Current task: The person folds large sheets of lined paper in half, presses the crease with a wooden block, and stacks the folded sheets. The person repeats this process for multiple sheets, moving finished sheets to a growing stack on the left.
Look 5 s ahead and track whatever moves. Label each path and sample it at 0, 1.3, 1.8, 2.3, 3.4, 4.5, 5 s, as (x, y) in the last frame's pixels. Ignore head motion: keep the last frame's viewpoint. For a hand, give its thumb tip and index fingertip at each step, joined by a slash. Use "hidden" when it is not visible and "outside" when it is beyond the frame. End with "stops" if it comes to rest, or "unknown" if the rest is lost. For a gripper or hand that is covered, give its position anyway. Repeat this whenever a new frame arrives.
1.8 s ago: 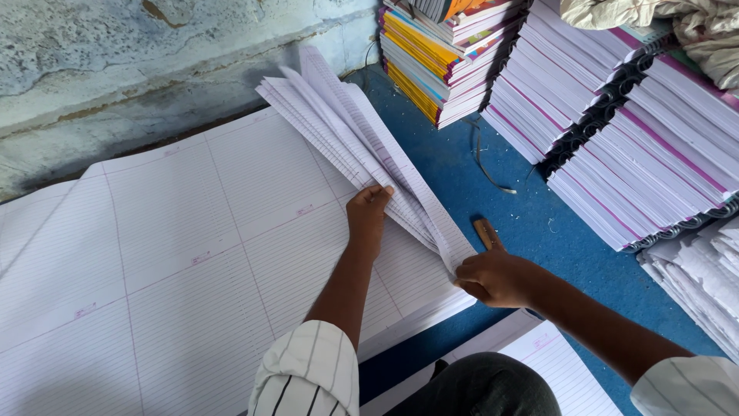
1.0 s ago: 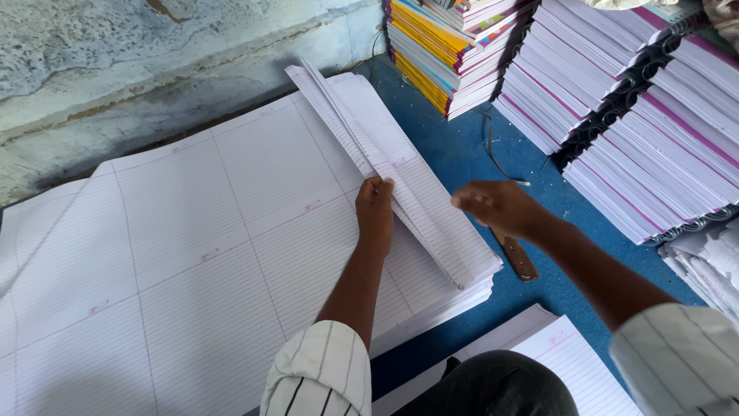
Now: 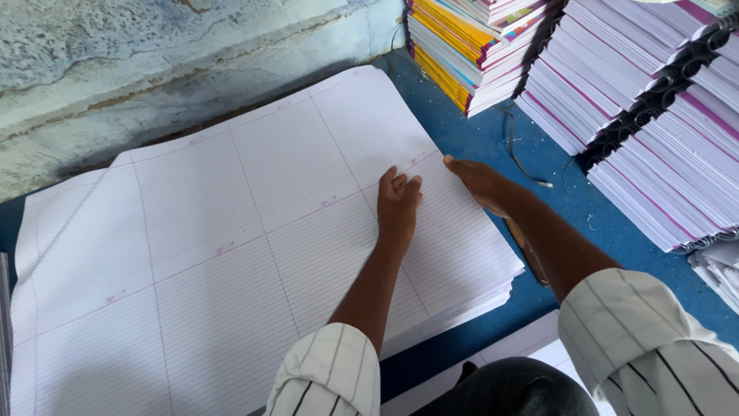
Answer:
left hand: (417, 178)/(394, 168) (495, 291)/(481, 220) (493, 286)/(480, 224) (492, 284)/(478, 222) (442, 201)/(437, 193) (329, 163)/(319, 180) (265, 191)/(261, 207)
right hand: (447, 158)/(449, 172) (461, 163)/(454, 178) (453, 171)/(453, 167) (454, 168)/(453, 172) (446, 159)/(454, 160) (333, 177)/(344, 179) (289, 197)/(315, 197)

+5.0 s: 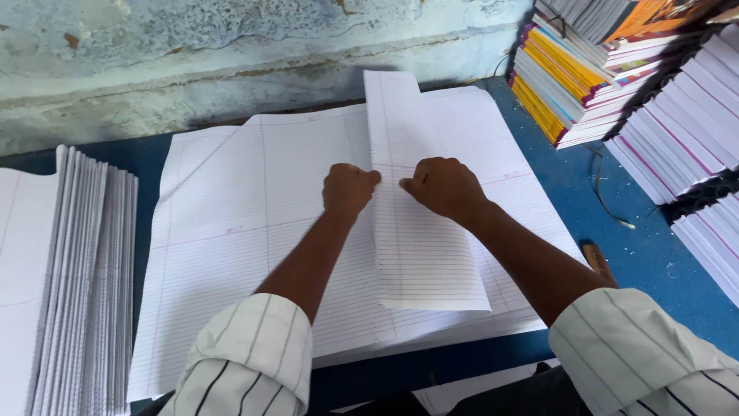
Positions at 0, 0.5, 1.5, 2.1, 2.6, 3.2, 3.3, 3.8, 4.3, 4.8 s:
large lined paper sheets: (364, 208) (351, 220) (302, 227) (278, 233) (270, 238) stops
left hand: (377, 177)/(371, 190) (315, 210)/(308, 218) (224, 239)/(213, 247) (182, 250)/(173, 257) (165, 258)/(156, 267) (162, 259)/(149, 263) (160, 260)/(152, 264) stops
right hand: (402, 185)/(422, 191) (406, 199)/(421, 175) (349, 213)/(366, 184) (330, 217)/(351, 186) (318, 220)/(337, 186) (321, 204)/(335, 183) (322, 201)/(337, 182) (324, 207)/(340, 182) (318, 221)/(335, 183) (320, 224)/(325, 193)

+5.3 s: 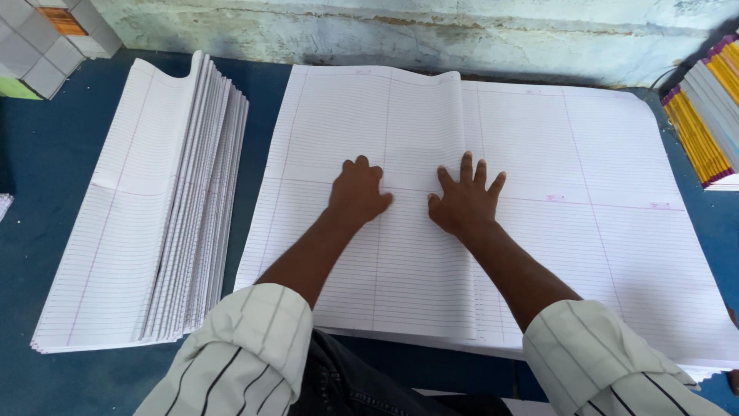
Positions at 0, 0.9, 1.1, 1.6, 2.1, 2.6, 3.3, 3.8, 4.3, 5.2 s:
brown wooden block: outside outside outside outside outside outside outside outside (661, 164) (465, 207)
left hand: (390, 200)/(375, 179) (403, 226)/(395, 175) (402, 227)/(395, 177) (401, 229)/(393, 180) (399, 229)/(390, 179) (398, 230)/(387, 181) (396, 233)/(388, 182) (403, 231)/(392, 182) (403, 230)/(393, 180) (404, 231)/(398, 176)
right hand: (432, 199)/(444, 168) (483, 183)/(496, 165) (536, 191)/(547, 178) (647, 214)/(651, 214) (725, 261)/(734, 273) (712, 324)/(732, 325) (714, 337)/(726, 332) (713, 231)/(725, 230) (605, 171)/(596, 144) (468, 213)/(449, 192)

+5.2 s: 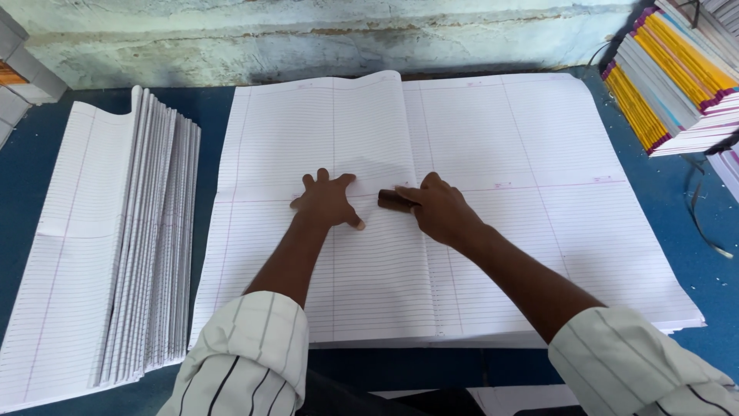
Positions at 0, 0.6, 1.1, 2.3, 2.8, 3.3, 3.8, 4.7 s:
brown wooden block: (404, 202) (412, 198) (411, 169) (405, 113) (401, 98) (401, 87) (399, 87) (405, 129)
right hand: (417, 207)/(397, 188) (423, 207)/(411, 186) (420, 180)/(411, 157) (412, 127)/(412, 109) (408, 113)/(410, 93) (408, 102)/(411, 85) (406, 103)/(409, 83) (412, 142)/(410, 122)

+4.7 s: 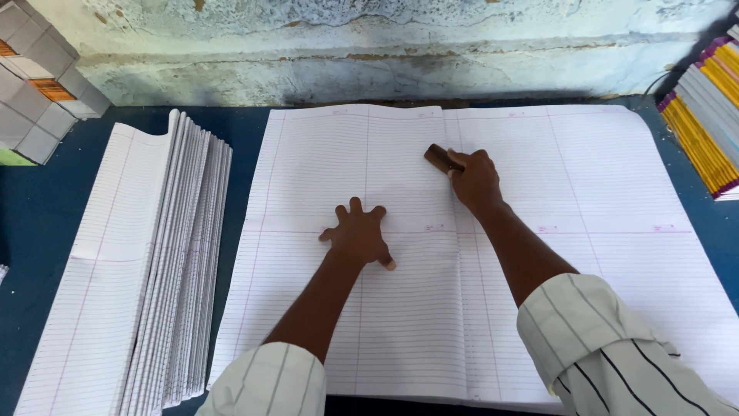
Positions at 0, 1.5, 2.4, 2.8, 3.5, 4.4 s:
brown wooden block: (447, 162) (455, 234) (461, 271) (466, 297) (469, 344) (472, 379)
left hand: (391, 272)/(381, 215) (392, 271)/(394, 224) (391, 269)/(391, 231) stops
right hand: (451, 173)/(450, 151) (464, 241)/(454, 217) (470, 279)/(459, 254) (475, 302)/(459, 277) (485, 348)/(460, 325) (490, 377)/(465, 357)

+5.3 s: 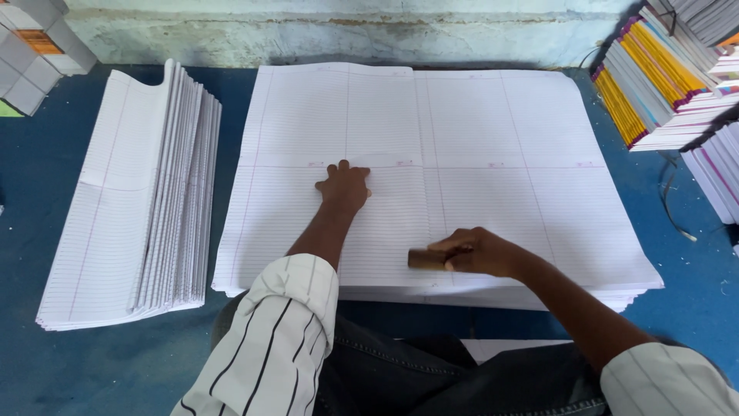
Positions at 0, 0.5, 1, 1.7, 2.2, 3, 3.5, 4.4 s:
large lined paper sheets: (329, 176) (330, 173) (331, 173) (333, 174) (336, 174) (366, 173) (397, 173) (403, 173)
brown wooden block: (433, 259) (484, 186) (513, 185) (518, 188) (518, 188) (518, 188) hidden hidden
left hand: (367, 194)/(365, 173) (367, 193)/(363, 170) (368, 191)/(362, 169) (328, 184)/(318, 175) (268, 185)/(263, 177) (286, 187)/(265, 187) (302, 186)/(299, 188) (332, 182)/(330, 173)
right hand: (445, 264)/(431, 248) (488, 187)/(501, 165) (517, 187)/(523, 177) (422, 169)/(436, 169) (415, 161)/(417, 171) (448, 163)/(452, 172) (481, 151)/(485, 158) (450, 145)/(469, 134)

